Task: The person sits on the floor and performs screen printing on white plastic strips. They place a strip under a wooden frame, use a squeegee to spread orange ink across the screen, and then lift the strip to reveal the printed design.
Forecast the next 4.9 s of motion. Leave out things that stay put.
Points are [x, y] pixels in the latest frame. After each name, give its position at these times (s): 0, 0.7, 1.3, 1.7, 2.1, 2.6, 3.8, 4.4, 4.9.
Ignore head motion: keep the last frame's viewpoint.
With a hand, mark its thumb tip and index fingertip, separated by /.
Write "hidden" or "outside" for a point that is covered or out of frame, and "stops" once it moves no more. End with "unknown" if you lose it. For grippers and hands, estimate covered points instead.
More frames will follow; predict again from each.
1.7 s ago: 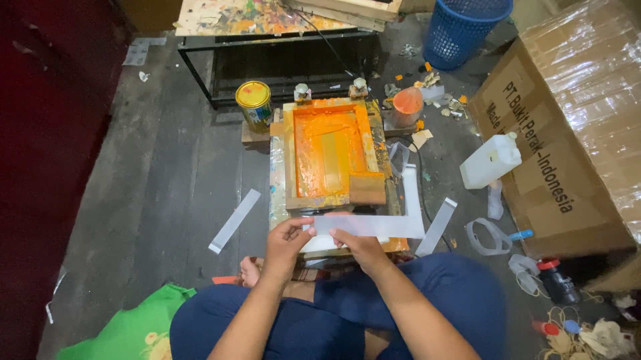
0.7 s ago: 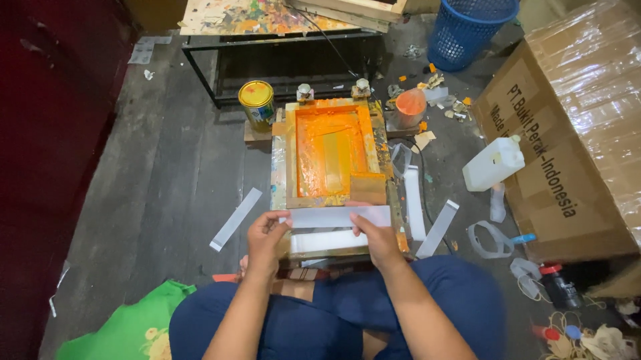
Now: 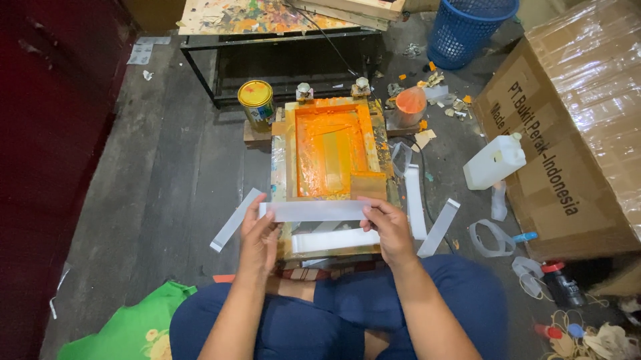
translucent white plastic strip: [314, 211] [302, 228] [308, 221] [319, 214] [325, 214] [328, 215] [345, 220] [335, 220] [324, 226]
left hand: [273, 212]/[263, 197] [322, 230]/[321, 212] [299, 216]/[297, 208] [287, 211]/[284, 204] [292, 212]/[287, 205] [295, 213]/[290, 207] [321, 234]/[321, 229] [322, 243]/[324, 236] [316, 237]/[318, 231]
right hand: [366, 208]/[360, 198] [342, 227]/[344, 220] [357, 217]/[359, 214] [368, 208]/[370, 210] [362, 211]/[368, 202] [352, 221]/[362, 201] [367, 208]/[377, 194] [349, 196]/[353, 178] [356, 213]/[353, 179]

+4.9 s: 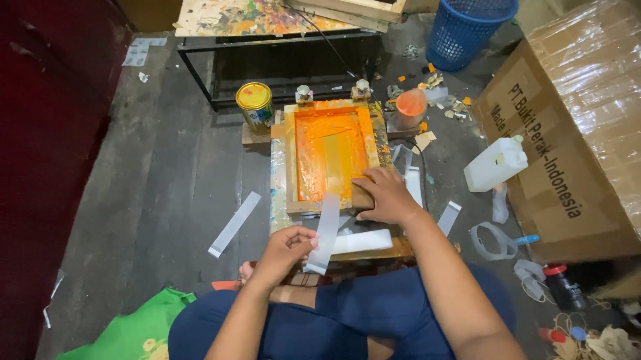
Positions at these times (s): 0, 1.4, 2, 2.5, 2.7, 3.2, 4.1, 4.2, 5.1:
translucent white plastic strip: [325, 231] [331, 221] [333, 207] [334, 205] [335, 203] [335, 200] [336, 200] [336, 201] hidden
wooden screen printing frame with orange ink: [333, 156] [330, 135] [331, 132] [331, 132] [331, 132] [331, 132] [333, 136] [333, 137] [333, 152]
wooden squeegee: [366, 191] [374, 149] [374, 144] [375, 145] [374, 145] [374, 146] [374, 153] [374, 155] [369, 189]
left hand: [317, 242]/[319, 236] [325, 230]/[323, 222] [346, 246]/[338, 235] [349, 241]/[338, 223] [352, 241]/[340, 221] [351, 240]/[341, 220] [350, 241]/[342, 221] [348, 240]/[341, 221] [328, 218]/[319, 201]
right hand: [358, 217]/[354, 183] [363, 172]/[369, 151] [364, 170]/[369, 148] [364, 172]/[369, 151] [364, 172]/[369, 151] [364, 173]/[369, 151] [361, 179]/[368, 159] [360, 182]/[367, 161] [361, 206]/[358, 178]

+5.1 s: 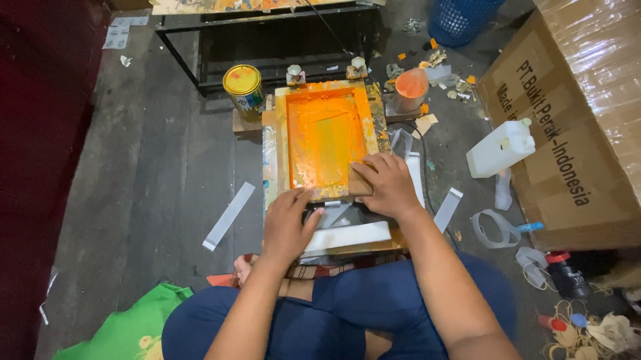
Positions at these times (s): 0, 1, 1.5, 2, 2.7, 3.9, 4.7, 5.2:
wooden squeegee: [365, 180] [363, 195] [341, 153] [334, 154] [335, 179] [331, 185] [332, 162] [335, 176]
left hand: [323, 211]/[312, 193] [304, 217]/[292, 200] [299, 191]/[289, 171] [301, 180]/[289, 160] [300, 199]/[285, 178] [303, 205]/[289, 183] [302, 193]/[289, 171] [304, 205]/[290, 184]
right hand: [358, 196]/[354, 167] [366, 202]/[353, 185] [347, 160]/[333, 148] [339, 164]/[323, 147] [343, 185]/[328, 177] [339, 188]/[326, 183] [340, 169]/[327, 155] [346, 180]/[334, 170]

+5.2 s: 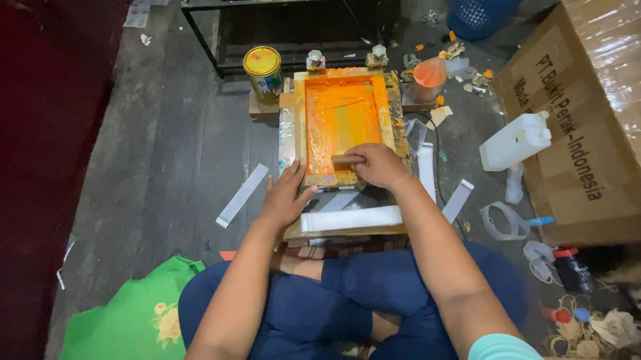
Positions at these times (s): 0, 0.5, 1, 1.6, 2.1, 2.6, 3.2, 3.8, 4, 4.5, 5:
wooden squeegee: [350, 160] [349, 139] [347, 165] [347, 135] [347, 155] [349, 149] [347, 143] [348, 160] [347, 144] [347, 151] [348, 172]
left hand: [318, 186]/[304, 165] [319, 164]/[308, 146] [318, 184]/[306, 164] [318, 170]/[310, 150] [315, 181]/[305, 158] [318, 179]/[306, 159] [317, 169]/[306, 149] [319, 187]/[306, 165] [319, 179]/[307, 159] [319, 175]/[307, 155] [323, 197]/[306, 178]
right hand: [360, 164]/[348, 154] [356, 148]/[346, 130] [352, 171]/[343, 160] [355, 143]/[348, 129] [348, 164]/[342, 148] [359, 153]/[347, 143] [349, 152]/[340, 137] [355, 165]/[345, 159] [355, 150]/[344, 139] [351, 160]/[342, 144] [351, 179]/[345, 167]

